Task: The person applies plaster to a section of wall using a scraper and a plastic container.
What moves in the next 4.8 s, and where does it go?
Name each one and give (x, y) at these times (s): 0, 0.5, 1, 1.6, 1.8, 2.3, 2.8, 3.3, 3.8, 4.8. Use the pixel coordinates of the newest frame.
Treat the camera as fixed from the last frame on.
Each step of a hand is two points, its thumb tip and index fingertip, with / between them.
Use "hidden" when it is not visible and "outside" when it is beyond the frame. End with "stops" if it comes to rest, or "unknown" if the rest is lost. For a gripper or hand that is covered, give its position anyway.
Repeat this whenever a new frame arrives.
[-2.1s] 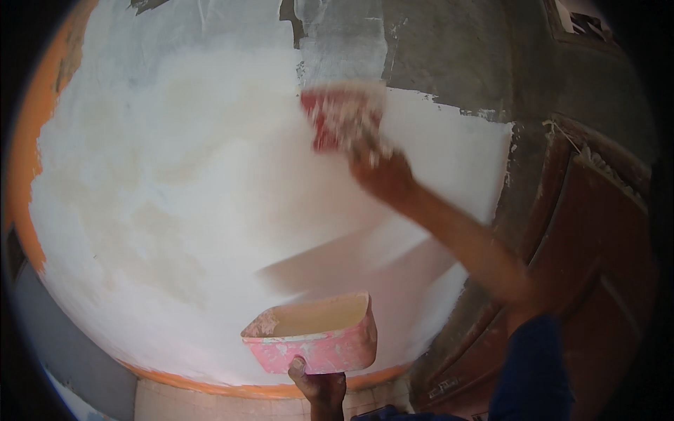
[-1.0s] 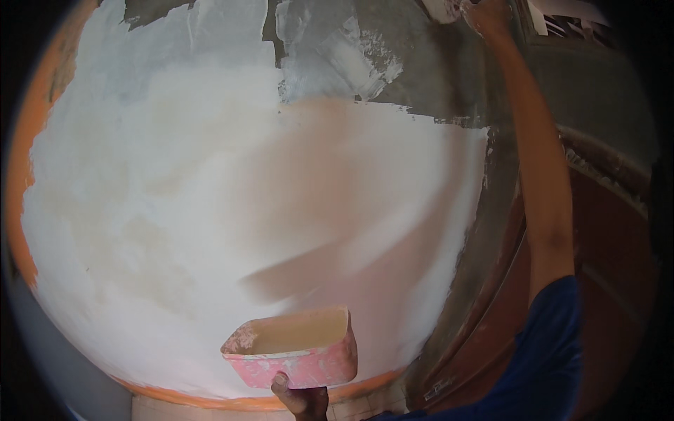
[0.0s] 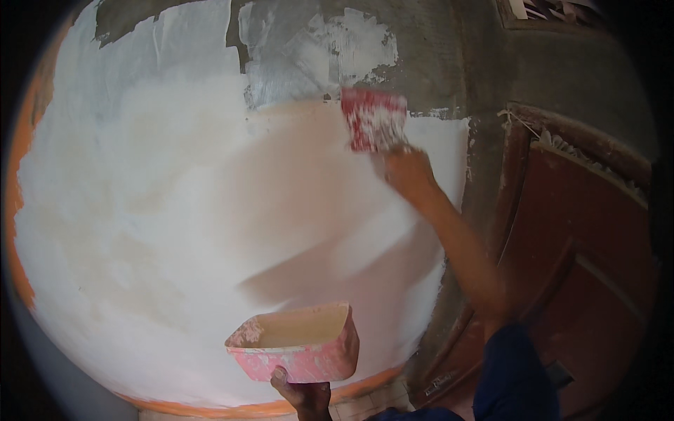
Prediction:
red plastic scraper: (375, 121) (383, 118) (403, 117) (471, 74) (419, 44) (417, 57) (409, 47) (404, 61) (397, 61) (396, 105)
pink plastic container: (295, 344) (294, 343) (301, 343) (307, 340) (309, 339) (315, 339) (327, 336) stops
left hand: (275, 371)/(281, 338) (272, 368)/(281, 338) (280, 369)/(288, 338) (286, 364)/(295, 336) (286, 362)/(298, 335) (298, 362)/(300, 332) (305, 359)/(316, 327) (309, 357)/(315, 327) (304, 358)/(310, 329) (301, 362)/(312, 329)
right hand: (389, 152)/(383, 143) (395, 150)/(397, 148) (415, 147)/(416, 139) (476, 90)/(476, 81) (446, 69)/(446, 56) (436, 79)/(438, 75) (430, 64)/(433, 59) (431, 63)/(425, 60) (406, 71)/(402, 75) (415, 108)/(408, 106)

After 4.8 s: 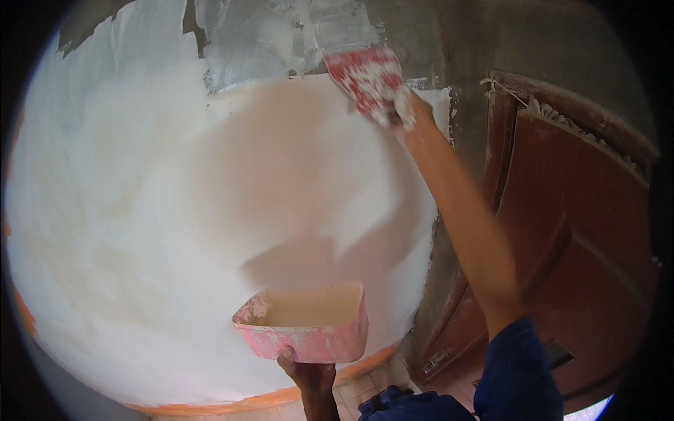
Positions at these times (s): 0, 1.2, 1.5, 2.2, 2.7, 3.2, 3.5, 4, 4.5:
red plastic scraper: (370, 81) (333, 48) (322, 81) (346, 114) (388, 107) (401, 111) (390, 125) (371, 127) (395, 85)
pink plastic container: (302, 324) (283, 324) stops
left hand: (277, 351)/(291, 317) (264, 351)/(273, 317) (262, 347)/(274, 317) (261, 344)/(275, 315) (260, 343)/(271, 316) (260, 345)/(273, 315) stops
right hand: (390, 83)/(382, 82) (348, 51)/(335, 56) (345, 81)/(339, 83) (360, 133)/(359, 128) (398, 123)/(389, 116) (407, 127)/(403, 120) (400, 134)/(397, 124) (396, 116)/(388, 113) (408, 96)/(404, 93)

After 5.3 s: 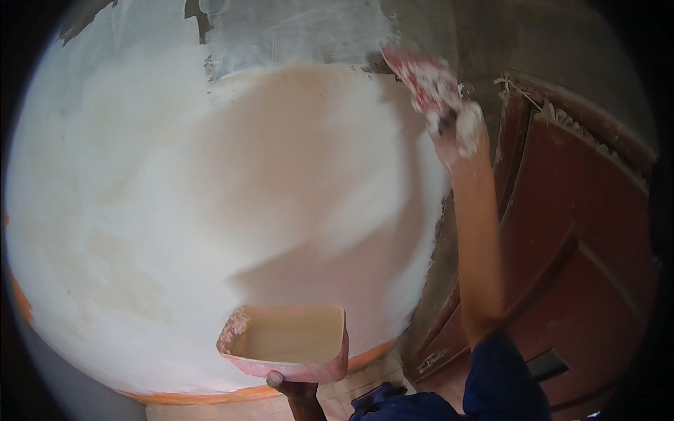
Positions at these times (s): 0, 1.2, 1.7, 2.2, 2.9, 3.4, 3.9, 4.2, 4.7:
red plastic scraper: (425, 81) (358, 57) (327, 83) (321, 171) (373, 259) (382, 282) (328, 339) (322, 346) (310, 346)
pink plastic container: (284, 343) (291, 349) (286, 349) (275, 343) (283, 353) (291, 368) (306, 365) (300, 367) (303, 371)
left hand: (274, 376)/(278, 333) (277, 381)/(282, 338) (271, 381)/(277, 338) (261, 375)/(268, 335) (261, 380)/(274, 345) (258, 379)/(277, 352) (267, 362)/(293, 348) (265, 366)/(293, 354) (269, 368)/(296, 356)
right hand: (455, 97)/(441, 91) (386, 76)/(378, 80) (351, 99)/(348, 97) (333, 174)/(332, 168) (384, 280)/(384, 278) (403, 298)/(409, 284) (347, 345)/(355, 341) (338, 353)/(345, 351) (316, 357)/(326, 357)

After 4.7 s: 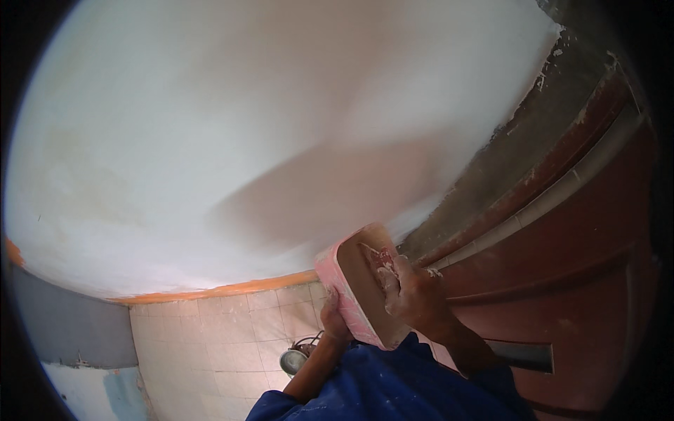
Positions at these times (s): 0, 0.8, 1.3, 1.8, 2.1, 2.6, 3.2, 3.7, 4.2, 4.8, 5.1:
red plastic scraper: (380, 260) (377, 274) (384, 278) (407, 255) (408, 266) (406, 269) (401, 257) (416, 248) (469, 196) (551, 54) (557, 21)
pink plastic container: (363, 286) (376, 287) (371, 287) (367, 282) (361, 294) (367, 294) (347, 294) (368, 273) (388, 244) (452, 203) (455, 201)
left hand: (328, 286)/(352, 267) (337, 281)/(362, 266) (329, 281)/(355, 266) (321, 276)/(347, 260) (312, 288)/(342, 270) (317, 291)/(343, 267) (327, 304)/(347, 284) (350, 294)/(363, 263) (392, 274)/(386, 244) (471, 233)/(451, 183) (477, 228)/(452, 179)
right hand: (388, 273)/(397, 272) (387, 278)/(393, 267) (398, 267)/(397, 266) (429, 252)/(426, 245) (429, 277)/(433, 261) (433, 270)/(427, 261) (440, 278)/(434, 256) (452, 278)/(448, 254) (511, 232)/(497, 207) (600, 82)/(588, 67) unknown

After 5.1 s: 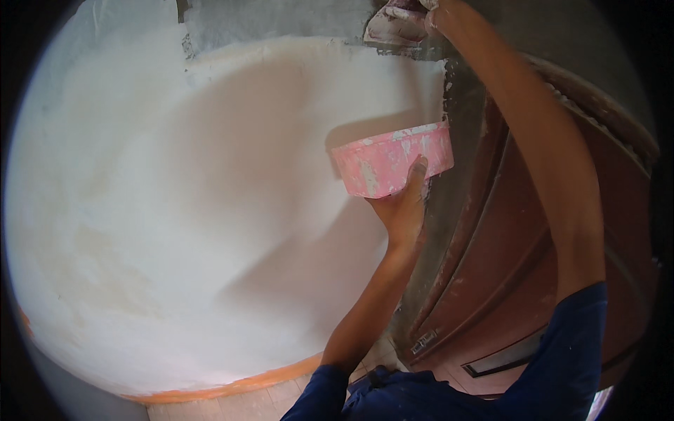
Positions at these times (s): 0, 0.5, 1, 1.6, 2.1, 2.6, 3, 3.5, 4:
red plastic scraper: (397, 24) (396, 10) (396, 12) (396, 15) (394, 30) outside outside outside outside
pink plastic container: (393, 160) (391, 162) (389, 161) (378, 178) (388, 175) (386, 172) (386, 174) (388, 179) (378, 190)
left hand: (418, 163)/(384, 151) (417, 164)/(388, 153) (418, 165)/(386, 152) (402, 181)/(374, 171) (411, 179)/(384, 168) (412, 179)/(384, 168) (413, 182)/(386, 169) (411, 187)/(387, 173) (407, 192)/(381, 182)
right hand: outside outside outside (420, 2)/outside outside outside outside outside outside/(316, 0)

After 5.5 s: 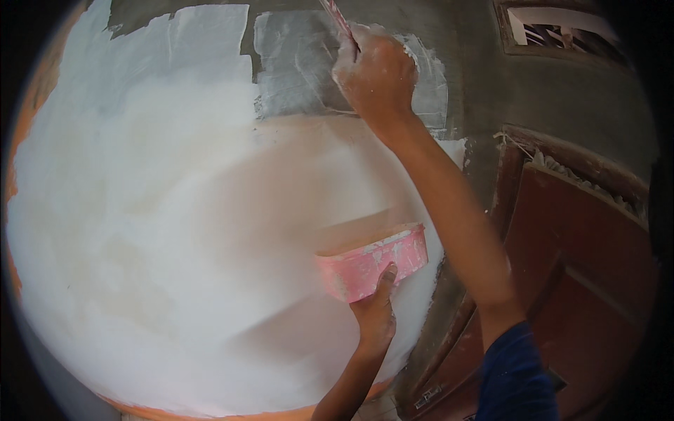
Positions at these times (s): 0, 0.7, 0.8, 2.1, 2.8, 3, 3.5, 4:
red plastic scraper: (337, 18) (324, 173) (327, 176) (419, 154) (440, 127) (428, 167) (439, 130) (449, 140)
pink plastic container: (372, 261) (347, 277) (346, 278) (337, 301) stops
left hand: (389, 272)/(367, 258) (363, 288)/(343, 272) (361, 290)/(341, 273) (349, 332)/(332, 306) stops
right hand: (345, 50)/(344, 42) (349, 207)/(338, 189) (351, 209)/(340, 192) (427, 189)/(425, 182) (441, 160)/(442, 152) (427, 201)/(428, 193) (442, 159)/(446, 154) (446, 177)/(450, 170)

